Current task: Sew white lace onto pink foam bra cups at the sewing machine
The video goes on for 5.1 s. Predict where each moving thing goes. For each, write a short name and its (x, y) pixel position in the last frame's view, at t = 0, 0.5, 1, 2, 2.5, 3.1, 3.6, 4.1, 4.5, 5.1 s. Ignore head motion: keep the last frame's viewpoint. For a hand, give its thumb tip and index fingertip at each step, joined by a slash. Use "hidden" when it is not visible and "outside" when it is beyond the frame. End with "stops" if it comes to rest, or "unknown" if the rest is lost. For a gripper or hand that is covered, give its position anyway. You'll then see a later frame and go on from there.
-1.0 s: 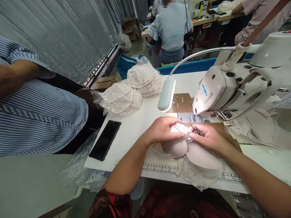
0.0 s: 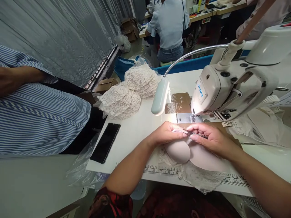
black thread snips: (195, 133) (190, 130) (193, 127) (194, 134) (215, 140) (178, 136) (214, 147) (257, 161) outside (283, 156)
pink bra cup with white lace: (177, 149) (177, 151) (175, 144) (175, 148) (175, 149) (148, 142) (126, 102) (116, 97) stops
pink bra cup with white lace: (206, 163) (207, 163) (210, 167) (208, 166) (208, 166) (173, 147) (138, 78) (139, 74) stops
pink bra cup with white lace: hidden hidden hidden hidden hidden hidden hidden hidden outside (282, 128)
left hand: (189, 137)/(189, 137) (190, 138)/(188, 141) (176, 135)/(176, 132) (188, 136)/(187, 136) (183, 143)/(180, 135) (131, 148)/(137, 148) (119, 100)/(118, 90) (138, 120)/(138, 108) (276, 157)/outside (276, 125)/(271, 119)
right hand: (190, 135)/(186, 132) (188, 135)/(184, 130) (188, 132)/(189, 136) (188, 135)/(184, 131) (199, 142)/(198, 133) (174, 139)/(167, 130) (135, 84)/(130, 80) (184, 144)/(183, 146) outside/(280, 163) outside/(277, 143)

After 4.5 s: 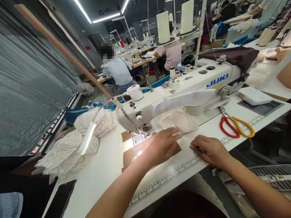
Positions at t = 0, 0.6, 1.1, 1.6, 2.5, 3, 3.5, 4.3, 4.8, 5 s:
black thread snips: (198, 148) (196, 139) (195, 136) (203, 139) stops
pink bra cup with white lace: (184, 122) (185, 122) (173, 159) (140, 198) outside (151, 217) (140, 205) outside (138, 184) (134, 182)
pink bra cup with white lace: hidden hidden hidden hidden (117, 182) (113, 179) (88, 193) stops
left hand: (176, 145)/(185, 139) (183, 122)/(183, 118) (168, 163)/(169, 155) (147, 190)/(145, 174) outside (128, 182)/(128, 174) outside/(131, 184) outside/(137, 171) (134, 189)/(140, 179) (133, 185)/(135, 177)
right hand: (194, 147)/(191, 146) (200, 137)/(192, 131) (195, 137)/(192, 130) (169, 169)/(162, 150) (126, 194)/(123, 200) (152, 200)/(150, 189) outside outside/(143, 213) (146, 169)/(149, 175) (145, 170)/(150, 179)

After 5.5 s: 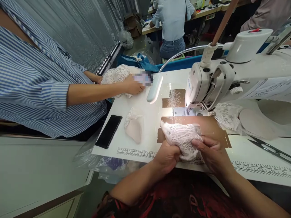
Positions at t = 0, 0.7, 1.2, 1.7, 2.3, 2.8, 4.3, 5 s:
pink bra cup with white lace: (183, 138) (183, 141) (180, 151) (180, 152) (182, 155) (185, 155) (179, 126) (175, 116)
left hand: (189, 151)/(189, 138) (158, 124)/(161, 130) (167, 148)/(164, 124) (181, 157)/(180, 151) (182, 146)/(182, 150) (188, 156)/(187, 150) (190, 127)/(189, 128) (185, 118)/(188, 114)
right hand: (193, 140)/(194, 147) (198, 146)/(195, 146) (184, 152)/(183, 152) (183, 146)/(187, 154) (187, 145)/(185, 143) (188, 145)/(192, 153) (197, 127)/(190, 129) (200, 122)/(188, 115)

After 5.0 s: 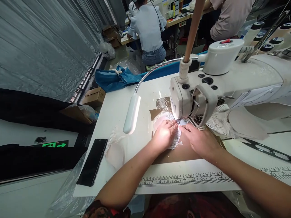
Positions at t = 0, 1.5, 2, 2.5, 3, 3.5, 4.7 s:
pink bra cup with white lace: (167, 129) (152, 139) (150, 139) (127, 135) stops
pink bra cup with white lace: (115, 153) (114, 164) (199, 206) (202, 165) (190, 183) (189, 183) (180, 186)
left hand: (178, 130)/(180, 125) (115, 179)/(121, 177) (164, 155)/(163, 146) (172, 184)/(168, 147) outside/(189, 173) (172, 179)/(176, 170) (183, 193)/(180, 177)
right hand: (194, 132)/(180, 126) (184, 151)/(176, 139) (202, 189)/(185, 169) (196, 190)/(194, 188) (190, 174)/(189, 177) (193, 171)/(198, 163) (181, 178)/(183, 182)

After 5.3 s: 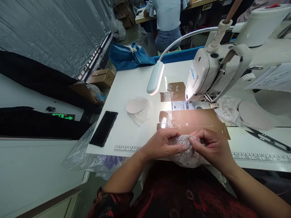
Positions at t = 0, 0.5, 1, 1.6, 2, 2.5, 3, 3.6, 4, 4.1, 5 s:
pink bra cup with white lace: (187, 150) (188, 151) (158, 102) (178, 118) (175, 109) (174, 106) (178, 125) (180, 130) (178, 122) (178, 121) (179, 119)
left hand: (188, 148)/(187, 143) (193, 140)/(187, 144) (163, 106)/(160, 112) (189, 119)/(192, 118) (184, 114)/(187, 109) (181, 111)/(185, 105) (174, 130)/(184, 131) (185, 125)/(186, 113) (179, 118)/(186, 108) (178, 117)/(185, 108) (180, 119)/(182, 118)
right hand: (190, 138)/(193, 144) (191, 137)/(195, 143) (212, 123)/(207, 124) (196, 120)/(187, 119) (196, 118)/(186, 113) (197, 119)/(186, 114) (197, 118)/(188, 117) (196, 119)/(188, 116) (195, 115)/(188, 112) (195, 115)/(188, 113) (198, 125)/(189, 125)

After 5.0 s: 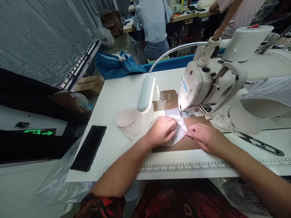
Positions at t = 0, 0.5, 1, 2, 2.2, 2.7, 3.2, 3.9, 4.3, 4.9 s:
pink bra cup with white lace: (175, 130) (172, 128) (173, 128) (175, 134) (175, 134) (174, 128) (166, 117) (165, 115) (172, 133) (172, 133)
left hand: (176, 130)/(178, 129) (179, 135)/(185, 132) (179, 134)/(185, 132) (176, 130)/(183, 123) (176, 131)/(182, 124) (174, 127)/(181, 120) (176, 124)/(181, 120) (172, 119)/(178, 115) (177, 125)/(176, 124) (178, 127)/(181, 119)
right hand: (194, 135)/(185, 135) (200, 139)/(186, 136) (197, 135)/(185, 132) (196, 135)/(187, 134) (195, 135)/(186, 133) (193, 131)/(186, 132) (192, 126)/(182, 122) (190, 124)/(180, 120) (191, 126)/(181, 125) (190, 127)/(182, 128)

